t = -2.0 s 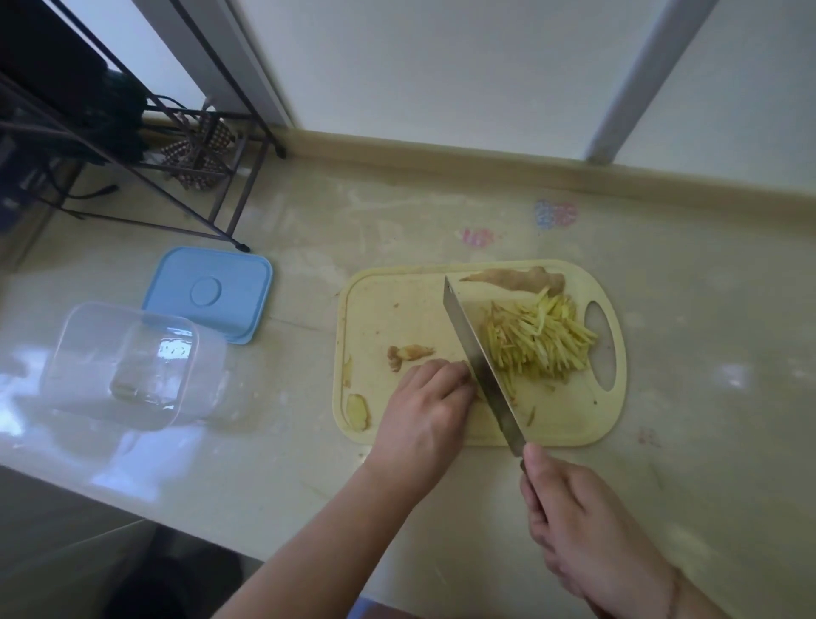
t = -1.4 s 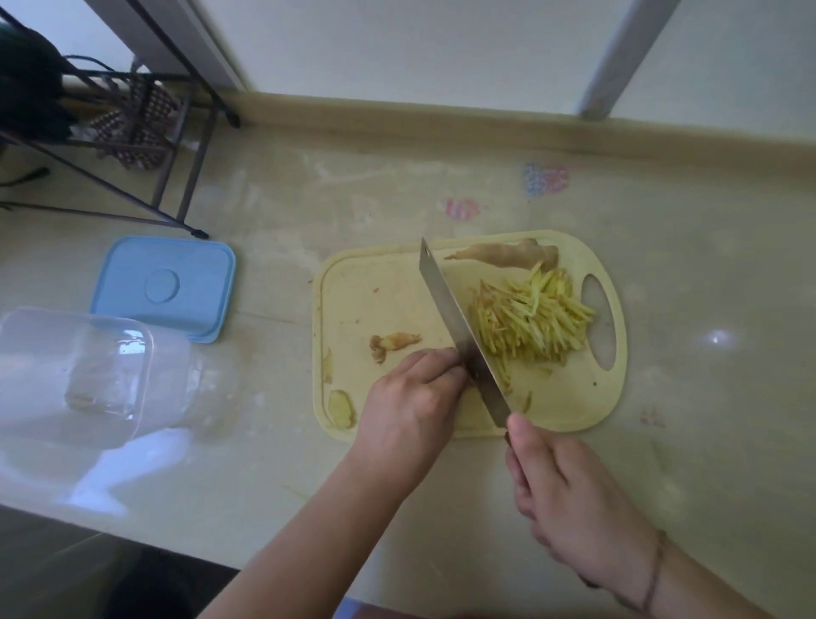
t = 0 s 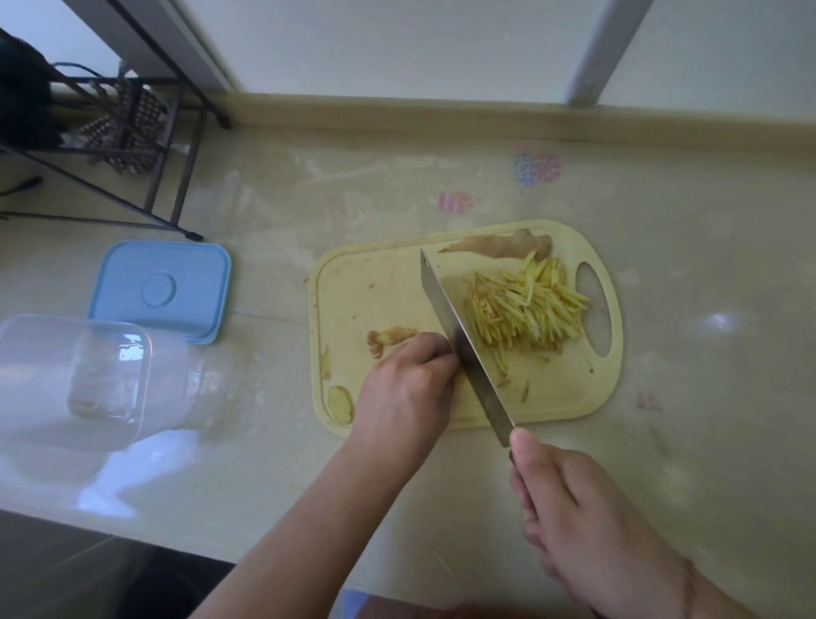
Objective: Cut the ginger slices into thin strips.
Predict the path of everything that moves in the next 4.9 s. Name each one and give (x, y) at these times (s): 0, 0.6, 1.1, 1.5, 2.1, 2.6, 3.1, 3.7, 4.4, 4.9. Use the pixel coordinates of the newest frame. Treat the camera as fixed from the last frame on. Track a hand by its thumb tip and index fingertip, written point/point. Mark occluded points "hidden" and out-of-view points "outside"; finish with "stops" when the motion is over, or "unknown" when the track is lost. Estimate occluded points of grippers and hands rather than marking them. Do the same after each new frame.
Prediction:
cleaver with wooden handle: (474, 368) (470, 359) (464, 360) (462, 361) (467, 349) (468, 328) (456, 357) (446, 355) (468, 352) (475, 348)
right hand: (512, 422)/(541, 493) (510, 423)/(523, 490) (502, 420)/(518, 485) (496, 429)/(509, 489) (514, 388)/(524, 460) (502, 377)/(520, 449) (496, 423)/(507, 481) (492, 409)/(501, 481) (510, 410)/(533, 478) (517, 412)/(532, 478)

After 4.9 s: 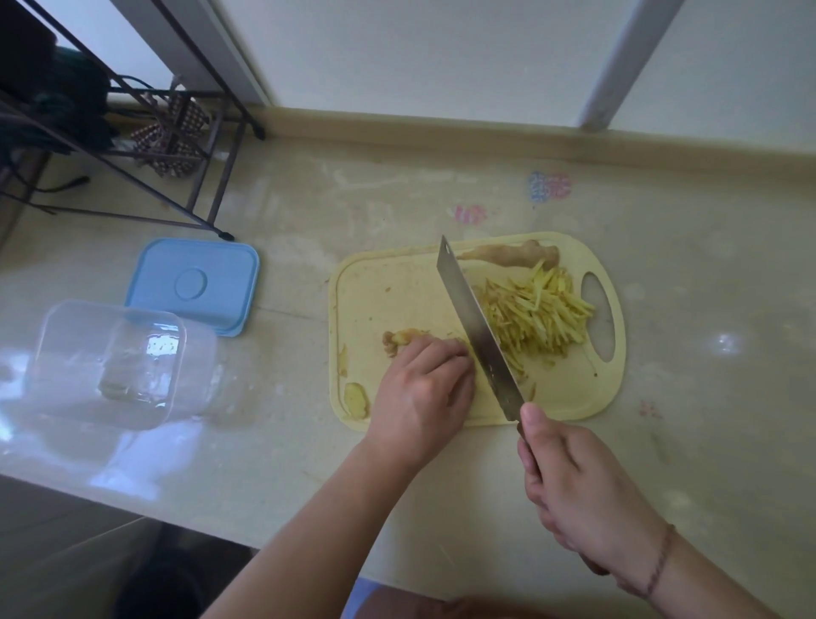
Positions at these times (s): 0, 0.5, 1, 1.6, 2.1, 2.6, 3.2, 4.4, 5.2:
cleaver with wooden handle: (487, 347) (477, 351) (482, 350) (461, 343) (459, 362) (484, 341) (476, 368) (467, 389) (468, 391)
small knobby ginger piece: (403, 340) (403, 340) (403, 340) (403, 340) (403, 340) (403, 340) (375, 353) (353, 385) (357, 400)
left hand: (466, 364)/(466, 362) (463, 359)/(464, 364) (440, 370)/(440, 371) (453, 372)/(457, 374) (441, 398)/(441, 404) (345, 371)/(353, 351) (358, 356)/(367, 352) (360, 362)/(371, 365) (349, 390)/(365, 379)
right hand: (525, 407)/(536, 472) (510, 398)/(530, 471) (520, 410)/(534, 474) (490, 384)/(508, 457) (495, 417)/(501, 477) (516, 393)/(515, 456) (503, 417)/(499, 489) (497, 435)/(504, 507) (494, 438)/(503, 509)

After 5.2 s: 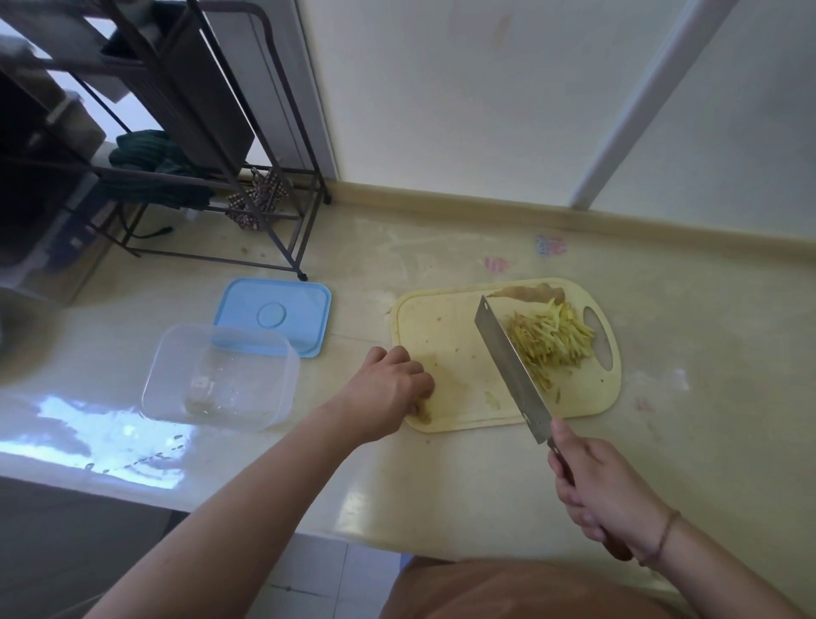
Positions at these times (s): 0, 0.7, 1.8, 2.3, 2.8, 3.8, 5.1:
cleaver with wooden handle: (523, 385) (533, 361) (544, 347) (552, 350) (551, 355) (501, 365) (487, 351)
small knobby ginger piece: (420, 407) (475, 378) (475, 369) (474, 371) hidden hidden hidden
left hand: (414, 398)/(426, 389) (477, 369)/(484, 352) (495, 405)/(494, 404) (494, 410)/(486, 410) (474, 371)/(480, 368) (472, 378)/(474, 377) (465, 381)/(472, 381)
right hand: (547, 417)/(559, 471) (560, 403)/(562, 456) (583, 389)/(566, 449) (593, 392)/(574, 453) (589, 396)/(574, 454) (530, 406)/(532, 460) (513, 390)/(515, 443)

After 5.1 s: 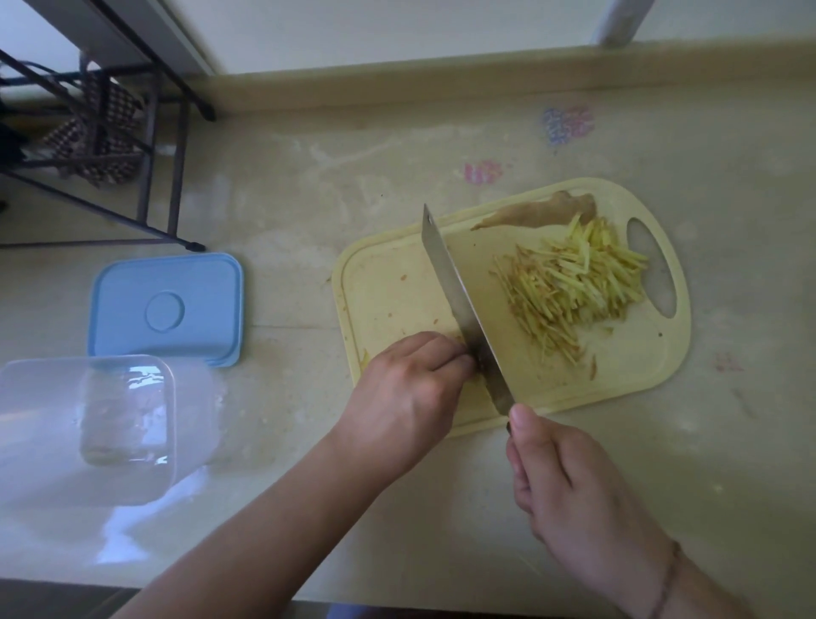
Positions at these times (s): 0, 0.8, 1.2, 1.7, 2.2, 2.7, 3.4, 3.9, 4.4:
cleaver with wooden handle: (474, 333) (480, 348) (479, 327) (477, 344) (467, 336) (466, 334) (476, 309) (457, 339) (450, 325)
left hand: (452, 366)/(463, 365) (441, 361)/(454, 364) (449, 360)/(459, 363) (446, 361)/(455, 361) (446, 356)/(457, 361) (444, 358)/(453, 361) (435, 354)/(447, 355) (443, 363)/(444, 365) (446, 364)/(446, 368)
right hand: (521, 410)/(533, 471) (522, 435)/(523, 484) (530, 398)/(541, 469) (529, 426)/(537, 493) (515, 416)/(527, 480) (511, 422)/(512, 478) (516, 362)/(519, 467) (507, 425)/(506, 481) (486, 409)/(493, 467)

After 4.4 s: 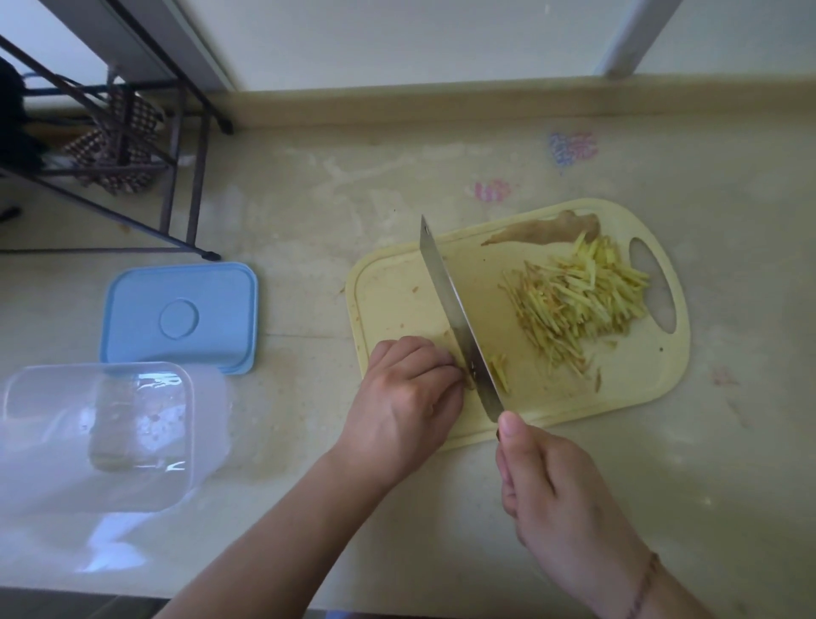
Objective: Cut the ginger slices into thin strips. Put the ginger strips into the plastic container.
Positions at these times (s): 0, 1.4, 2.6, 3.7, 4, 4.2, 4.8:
cleaver with wooden handle: (465, 338) (451, 346) (541, 403) (549, 415) (536, 399) (516, 418) (568, 390)
clear plastic container: (112, 435) (112, 435) (112, 435) (112, 435) (112, 435) (110, 435) (288, 432)
left hand: (455, 375)/(456, 379) (435, 382)/(440, 381) (519, 424)/(506, 422) (408, 349)/(382, 320) (100, 516)/(118, 554) (106, 508)/(134, 551) (203, 484)/(223, 499)
right hand: (504, 419)/(504, 476) (492, 413)/(503, 493) (569, 473)/(569, 424) (586, 463)/(569, 406) (632, 489)/(605, 444) (604, 503)/(586, 446) (634, 453)/(647, 477)

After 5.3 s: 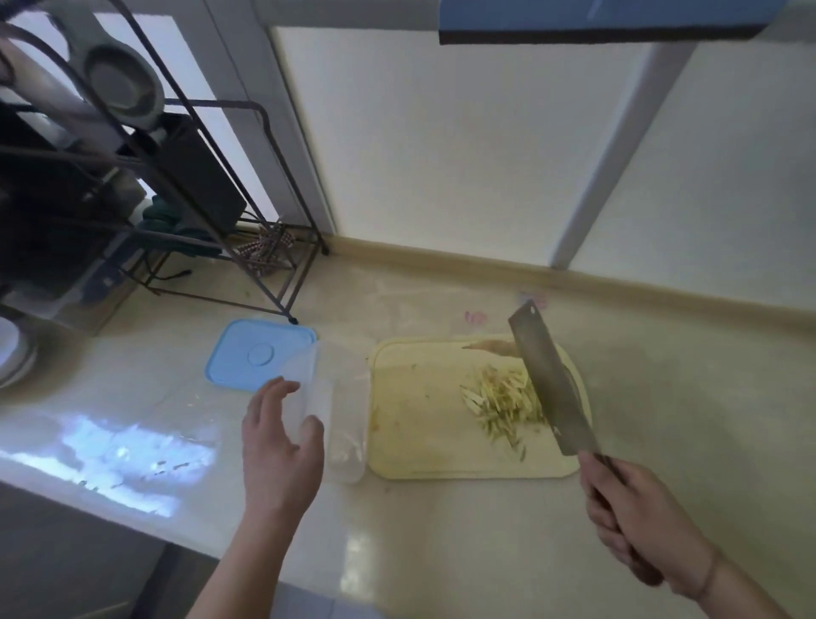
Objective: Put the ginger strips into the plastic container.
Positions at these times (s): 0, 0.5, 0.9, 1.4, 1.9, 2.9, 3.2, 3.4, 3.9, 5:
cleaver with wooden handle: (557, 393) (601, 407) (558, 352) (445, 330) (448, 313) (453, 329) stops
clear plastic container: (325, 411) (331, 403) (338, 399) (330, 400) (333, 396) (334, 395) (334, 393) (333, 392) stops
pile of ginger strips: (505, 400) (505, 400) (505, 400) (505, 400) (505, 400) (502, 391) (498, 390) (484, 394) (397, 401) (364, 410)
left hand: (306, 417)/(300, 385) (338, 411)/(322, 380) (354, 409)/(331, 382) (347, 411)/(319, 369) (347, 415)/(322, 372) (353, 403)/(315, 357) stops
right hand: (558, 453)/(596, 498) (640, 469)/(639, 518) (582, 400)/(620, 430) (471, 350)/(482, 325) (479, 333)/(500, 321) (501, 382)/(532, 377) (469, 403)/(512, 375) (458, 421)/(490, 388) (374, 419)/(400, 388) (400, 414)/(410, 396)

